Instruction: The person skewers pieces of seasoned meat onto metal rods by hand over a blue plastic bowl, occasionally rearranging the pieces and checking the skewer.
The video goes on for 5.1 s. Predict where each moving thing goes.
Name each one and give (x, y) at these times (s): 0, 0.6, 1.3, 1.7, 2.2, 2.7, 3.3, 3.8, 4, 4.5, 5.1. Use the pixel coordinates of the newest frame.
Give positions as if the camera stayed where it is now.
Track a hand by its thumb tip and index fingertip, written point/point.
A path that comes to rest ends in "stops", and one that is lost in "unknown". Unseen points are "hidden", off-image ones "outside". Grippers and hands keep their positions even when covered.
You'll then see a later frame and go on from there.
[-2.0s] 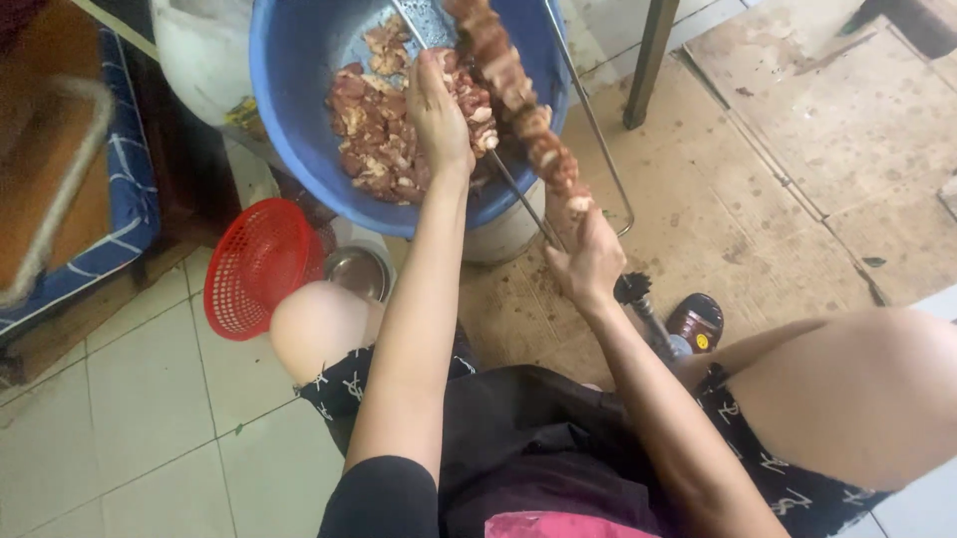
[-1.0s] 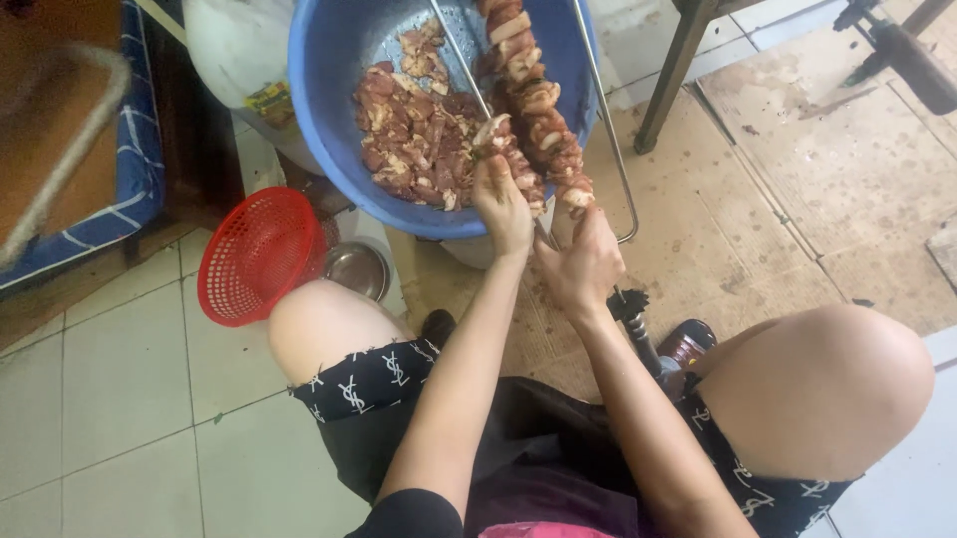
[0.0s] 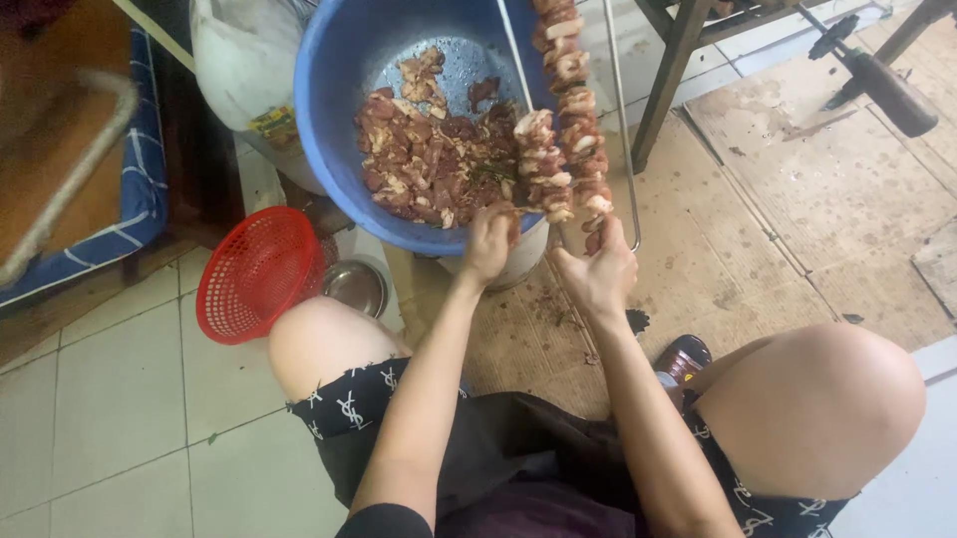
three-pronged metal skewer loaded with meat: (580, 138) (653, 132) (586, 146) (586, 167) (568, 216) (570, 215) (557, 205) (557, 198) stops
raw meat slice with fatty tip: hidden hidden hidden hidden hidden (441, 129) (470, 133) (471, 117) (473, 112) (477, 127) (476, 132)
left hand: (511, 214)/(516, 233) (448, 129)/(441, 119) (520, 139)/(549, 148) (550, 168)/(558, 158) (443, 161)/(438, 158) (433, 123)/(441, 111) (466, 127)/(473, 115) (468, 105)/(472, 104) stops
right hand: (560, 247)/(593, 225) (607, 229)/(636, 217) (564, 242)/(599, 232) (566, 256)/(604, 237) (559, 300)/(588, 285) (562, 332)/(586, 278) (515, 202)/(513, 185) stops

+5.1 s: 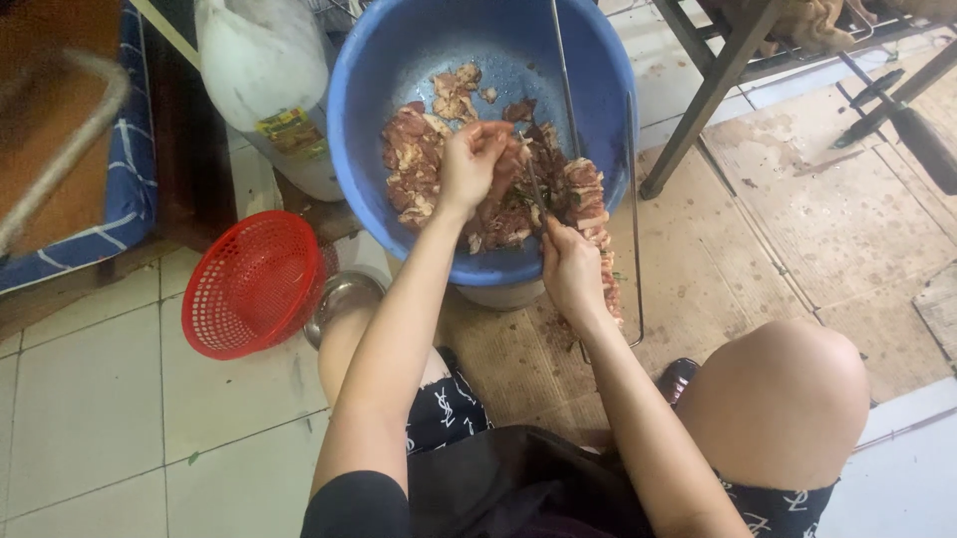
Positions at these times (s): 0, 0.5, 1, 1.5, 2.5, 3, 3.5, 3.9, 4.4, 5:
raw meat slice with fatty tip: (508, 157) (513, 166) (522, 151) (520, 165) (527, 182) (528, 179) (528, 180) (529, 180) hidden hidden
marbled raw meat strip: hidden hidden hidden hidden (473, 205) (477, 138) (492, 143) (520, 136) (545, 191) (532, 167)
left hand: (505, 135)/(514, 128) (515, 177)/(520, 157) (508, 141)/(531, 123) (512, 159)/(528, 149) (476, 219)/(476, 202) (469, 125)/(477, 112) (490, 130)/(499, 120) (515, 126)/(531, 117) (544, 186)/(561, 167) (517, 163)/(524, 154)

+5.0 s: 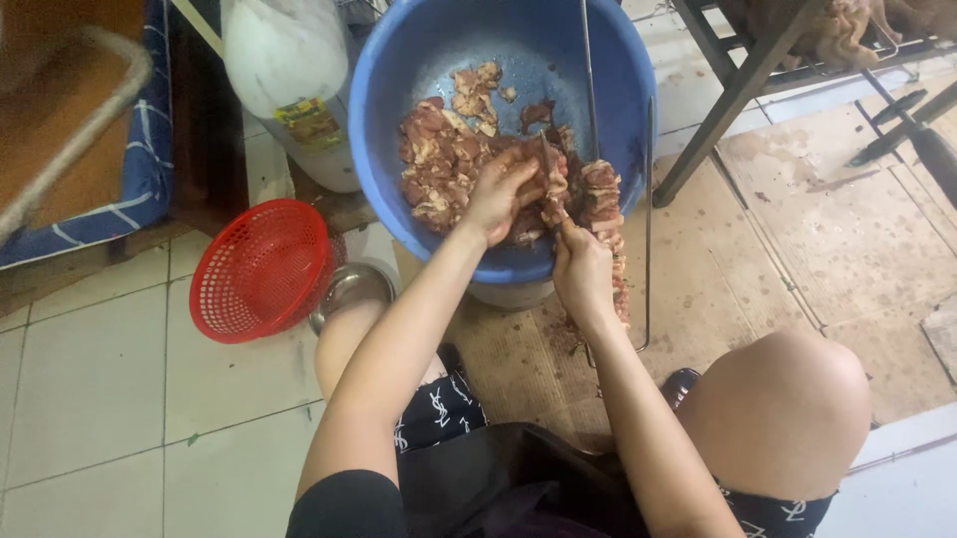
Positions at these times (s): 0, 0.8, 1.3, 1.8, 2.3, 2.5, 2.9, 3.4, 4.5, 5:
marbled raw meat strip: (547, 167) (540, 139) (536, 150) (551, 161) (547, 143) (549, 158) (559, 191) (554, 193) (561, 188) (560, 184)
reddish raw meat piece: hidden hidden hidden hidden hidden hidden hidden hidden (482, 187) (490, 151)
left hand: (532, 163)/(541, 155) (532, 123)/(542, 116) (527, 141)/(541, 137) (539, 157)/(555, 153) (532, 123)/(552, 113) (543, 135)/(556, 132) (505, 161)/(521, 130) (460, 137)/(473, 120) (488, 201)/(495, 195) (498, 141)/(498, 138)
right hand: (563, 236)/(558, 213) (563, 237)/(559, 219) (559, 237)/(556, 226) (563, 235)/(561, 219) (563, 235)/(558, 223) (564, 239)/(561, 231) (564, 236)/(561, 230) (564, 243)/(559, 238) (572, 238)/(567, 229) (574, 235)/(568, 224)

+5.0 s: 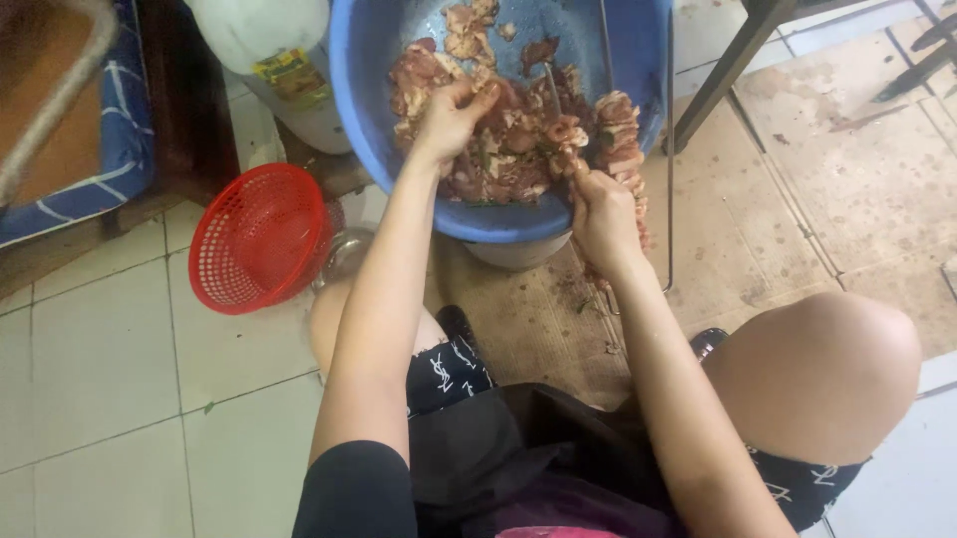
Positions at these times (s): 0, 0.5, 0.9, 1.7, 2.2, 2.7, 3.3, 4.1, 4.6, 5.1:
reddish raw meat piece: (487, 99) (516, 75) (538, 97) (536, 102) (538, 75) (545, 104) (553, 136) (552, 135) (548, 140) hidden
small fatty meat piece: hidden hidden hidden hidden hidden hidden (488, 107) (510, 58) (538, 84) (557, 130)
left hand: (496, 87)/(496, 84) (524, 73)/(529, 54) (527, 86)/(554, 71) (540, 99)/(533, 138) (533, 68)/(541, 47) (535, 86)/(552, 74) (500, 115)/(502, 115) (508, 63)/(515, 50) (523, 81)/(549, 59) (514, 99)/(513, 65)
right hand: (581, 188)/(575, 175) (575, 189)/(570, 179) (573, 190)/(569, 184) (576, 187)/(571, 177) (577, 192)/(573, 191) (568, 189)/(568, 193) (572, 192)/(567, 188) (572, 195)/(567, 189) (567, 194)/(562, 191) (575, 189)/(572, 190)

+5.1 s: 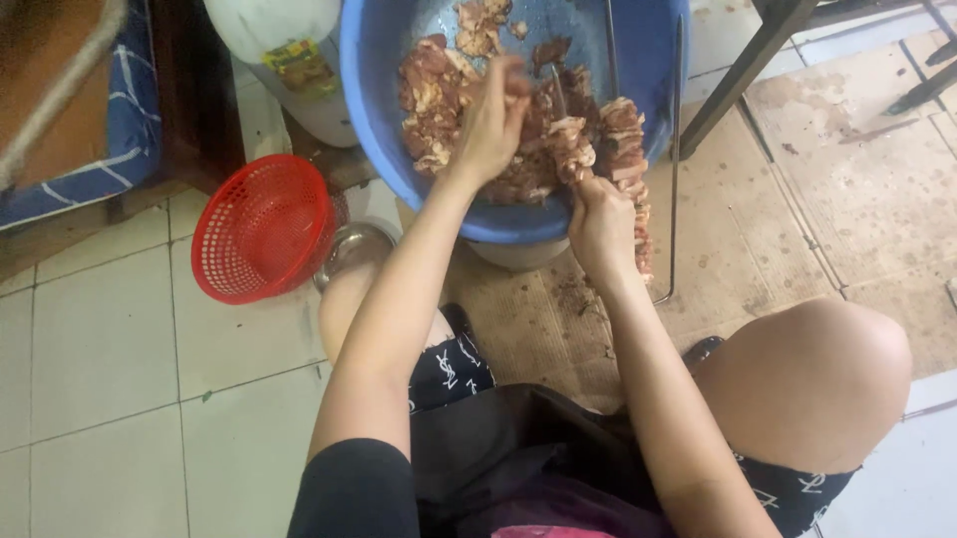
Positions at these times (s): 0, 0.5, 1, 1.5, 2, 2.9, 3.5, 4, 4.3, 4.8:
dark red meat slice: hidden (518, 81) (549, 80) (550, 88) (538, 118) (541, 89) (545, 82) (553, 110) (542, 114) (553, 105)
left hand: (523, 98)/(523, 64) (514, 89)/(532, 66) (531, 75)/(562, 58) (535, 74)/(569, 54) (527, 148)/(543, 73) (525, 78)/(535, 59) (526, 69)/(545, 51) (535, 106)/(537, 70) (527, 92)/(537, 98) (539, 87)/(561, 78)

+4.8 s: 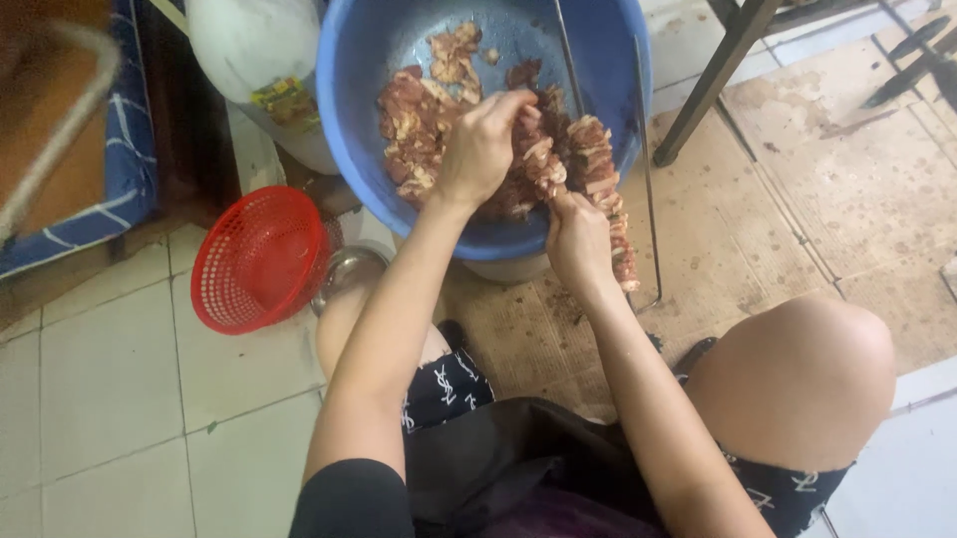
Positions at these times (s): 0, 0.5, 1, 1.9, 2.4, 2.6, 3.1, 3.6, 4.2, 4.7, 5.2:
dark red meat slice: (528, 120) (532, 123) (535, 127) (527, 127) (530, 131) (529, 127) (529, 133) (531, 130) (530, 130) (535, 143) (532, 132)
green leaf: hidden hidden hidden (516, 78) (501, 92) (509, 100) (518, 91) (504, 84) (508, 102) (522, 131) hidden
left hand: (513, 103)/(534, 94) (469, 165)/(479, 159) (472, 205)/(470, 209) (510, 97)/(521, 89) (497, 96)/(511, 93) (501, 106)/(513, 103) (508, 98)/(521, 87) (508, 92)/(518, 78) (499, 89)/(515, 70) (508, 127)/(536, 112) (474, 137)/(495, 124)

